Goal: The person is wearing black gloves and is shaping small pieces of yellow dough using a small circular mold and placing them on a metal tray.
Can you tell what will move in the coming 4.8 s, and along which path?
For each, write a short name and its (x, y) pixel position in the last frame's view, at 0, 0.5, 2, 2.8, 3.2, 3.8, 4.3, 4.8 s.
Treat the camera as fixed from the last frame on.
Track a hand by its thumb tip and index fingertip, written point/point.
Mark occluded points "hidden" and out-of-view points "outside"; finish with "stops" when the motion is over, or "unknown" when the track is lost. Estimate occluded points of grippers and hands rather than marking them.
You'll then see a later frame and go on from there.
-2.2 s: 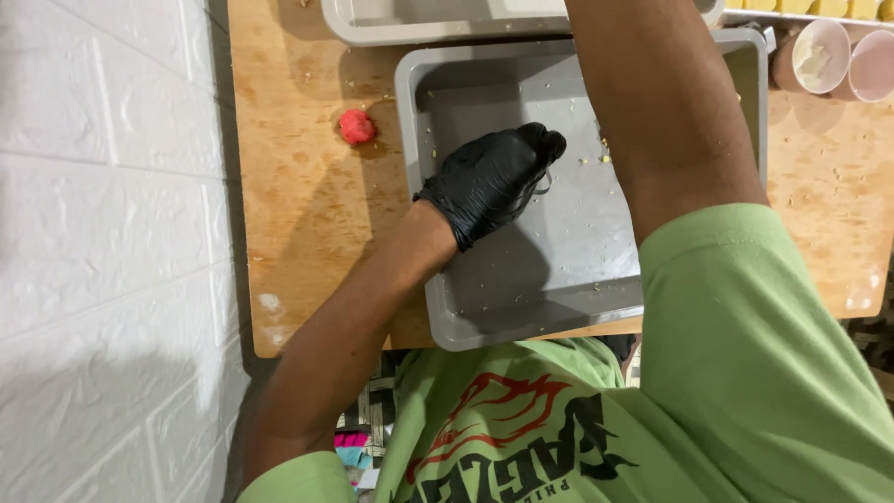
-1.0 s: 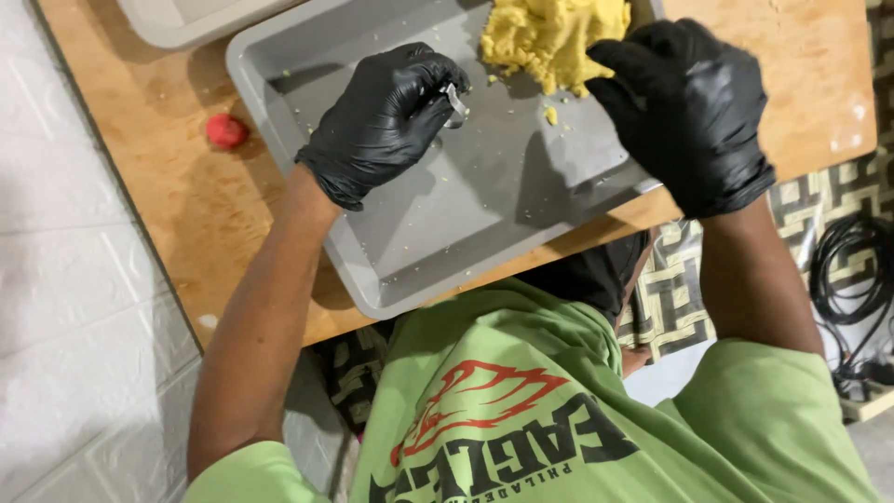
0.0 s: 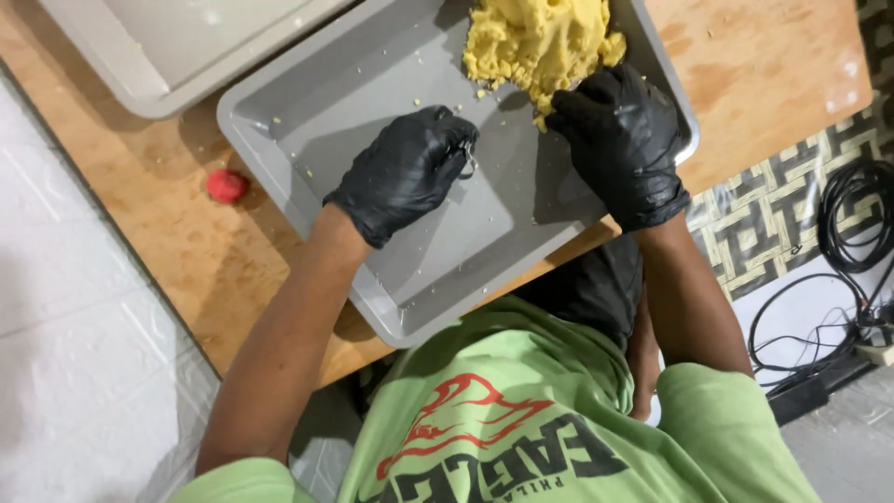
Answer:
small metal ring mold: (464, 159) (468, 150) (409, 146) (409, 147) (413, 154) (414, 151) (420, 155) (425, 156)
small piece of yellow dough: hidden hidden (465, 115) (487, 110) (470, 114) (484, 125) (505, 150) (461, 137)
left hand: (462, 140)/(475, 144) (468, 146)/(472, 155) (422, 164)/(409, 154) (409, 156)/(411, 138) (417, 169)/(414, 134) (400, 152)/(414, 134) (425, 181)/(413, 137) (424, 170)/(411, 141)
right hand: (552, 103)/(560, 92) (540, 115)/(548, 105) (472, 118)/(466, 97) (490, 111)/(475, 87) (482, 111)/(453, 92) (496, 109)/(476, 111) (513, 173)/(493, 151) (457, 148)/(447, 116)

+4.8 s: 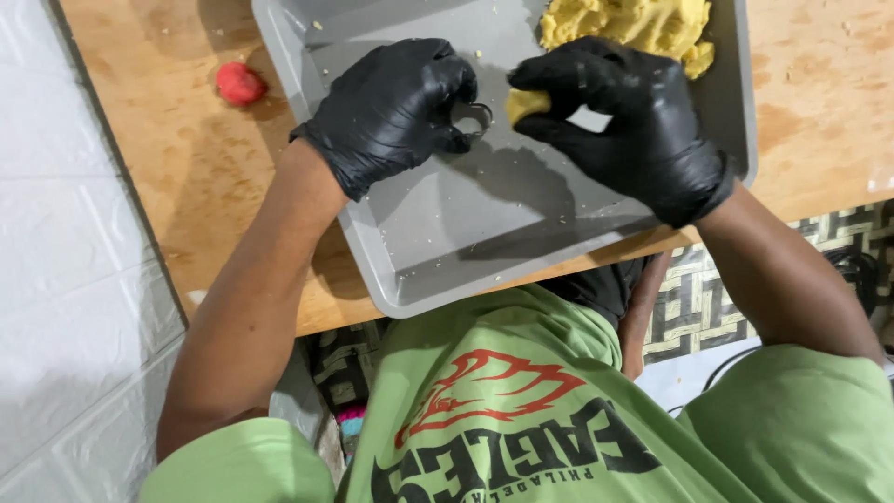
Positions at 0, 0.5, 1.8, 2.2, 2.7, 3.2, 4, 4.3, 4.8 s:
small piece of yellow dough: (527, 106) (468, 115) (470, 121) (470, 119) (476, 113) (472, 114) stops
left hand: (463, 136)/(462, 99) (466, 135)/(458, 97) (463, 129)/(463, 88) (462, 121)/(463, 97) (464, 123)/(465, 94) (456, 124)/(460, 106) (461, 123)/(468, 106) (462, 125)/(468, 96) (453, 120)/(467, 90)
right hand: (517, 118)/(519, 77) (487, 122)/(484, 112) (487, 106)/(467, 100) (476, 127)/(469, 97) (496, 135)/(493, 87) (487, 116)/(483, 97) (512, 145)/(486, 106) (506, 150)/(486, 105) (499, 125)/(491, 106)

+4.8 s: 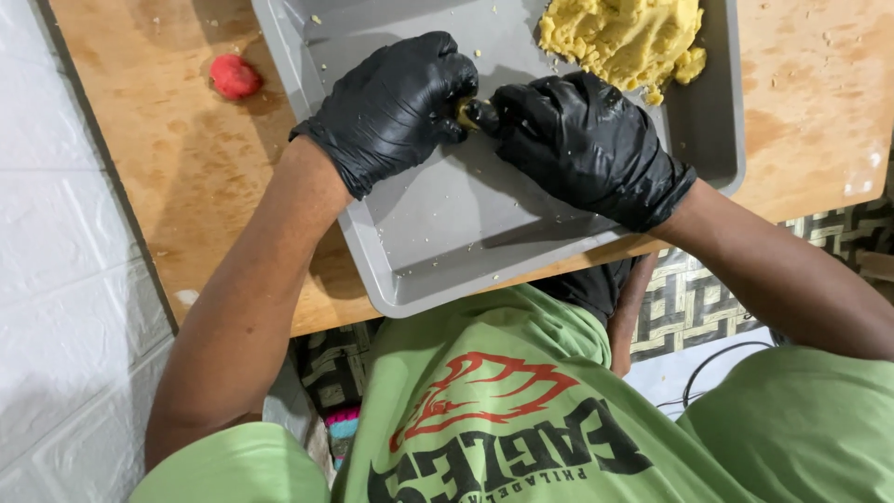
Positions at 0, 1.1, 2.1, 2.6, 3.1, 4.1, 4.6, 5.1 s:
left hand: (451, 119)/(466, 90) (451, 120)/(453, 107) (454, 117)/(470, 69) (459, 121)/(469, 21) (460, 131)/(466, 11) (466, 124)/(469, 16) (464, 127)/(466, 30) (462, 123)/(454, 72)
right hand: (499, 124)/(491, 105) (491, 127)/(457, 110) (476, 140)/(466, 103) (447, 104)/(457, 80) (474, 130)/(437, 98) (455, 92)/(457, 86) (482, 88)/(469, 72) (491, 87)/(485, 76)

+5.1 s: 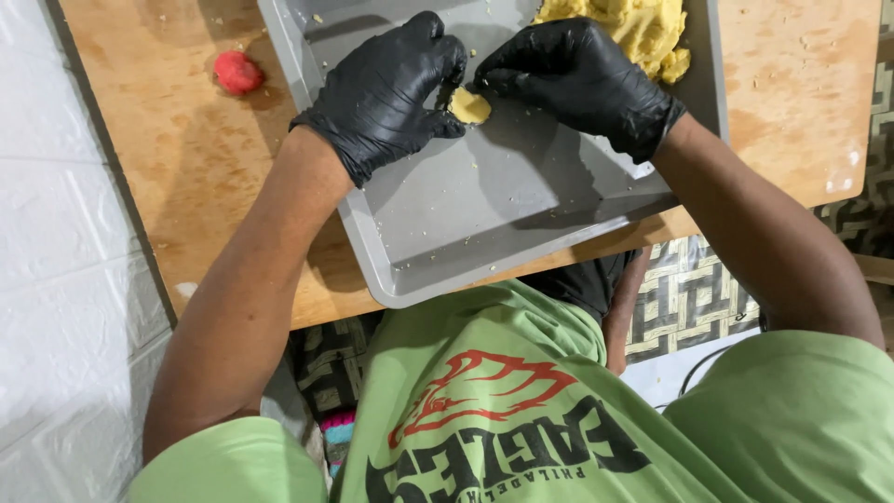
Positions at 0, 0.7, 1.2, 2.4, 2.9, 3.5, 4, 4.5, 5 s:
small piece of yellow dough: (469, 106) (468, 105) (466, 104) (462, 89) (464, 108) (468, 103) (470, 100) stops
left hand: (459, 118)/(451, 68) (461, 118)/(457, 70) (456, 125)/(445, 83) (449, 121)/(455, 77) (452, 123)/(456, 72) (456, 119)/(466, 71) (451, 124)/(463, 60) (453, 113)/(423, 110) (469, 99)/(445, 71)
right hand: (487, 81)/(481, 71) (456, 75)/(463, 77) (493, 124)/(477, 91) (478, 143)/(457, 92) (485, 147)/(458, 87) (475, 137)/(461, 61) (480, 112)/(465, 68) (470, 109)/(472, 70) (478, 102)/(501, 75)

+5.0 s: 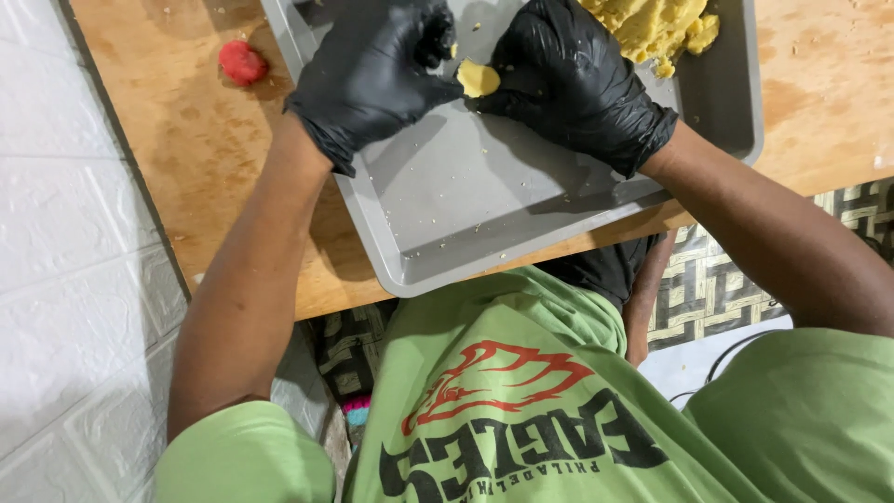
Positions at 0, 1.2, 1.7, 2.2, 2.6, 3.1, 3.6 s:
left hand: (473, 81)/(447, 53) (455, 74)/(479, 49) (463, 85)/(475, 46) (471, 79)/(481, 24) (471, 86)/(461, 53) (456, 39)/(457, 25) (459, 57)/(463, 30)
right hand: (484, 85)/(507, 55) (488, 100)/(466, 44) (484, 99)/(468, 34) (489, 105)/(480, 30) (490, 97)/(490, 46) (487, 78)/(499, 50) (483, 76)/(501, 45)

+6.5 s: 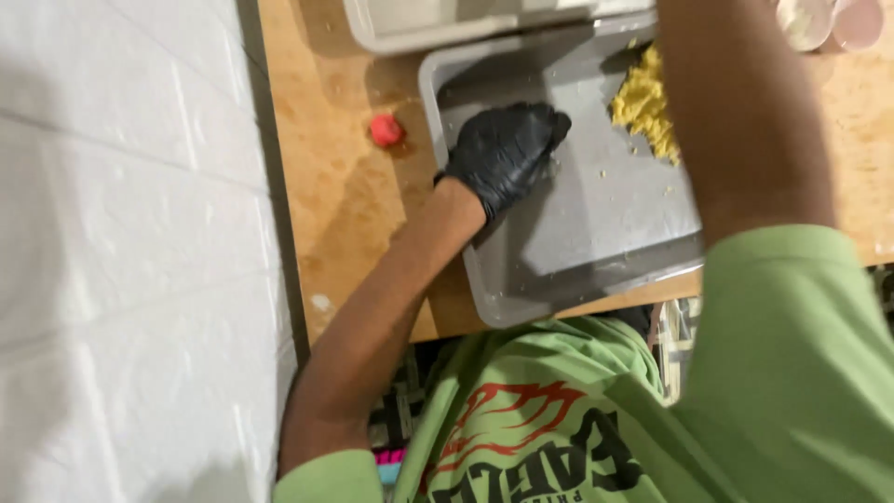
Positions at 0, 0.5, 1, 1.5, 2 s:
small metal ring mold: (548, 166) (553, 175) (552, 172) (560, 157) (557, 127)
left hand: (543, 148)/(549, 142) (514, 162)/(543, 146) (534, 155)/(542, 158) (547, 153)/(562, 134) (553, 119)/(562, 116)

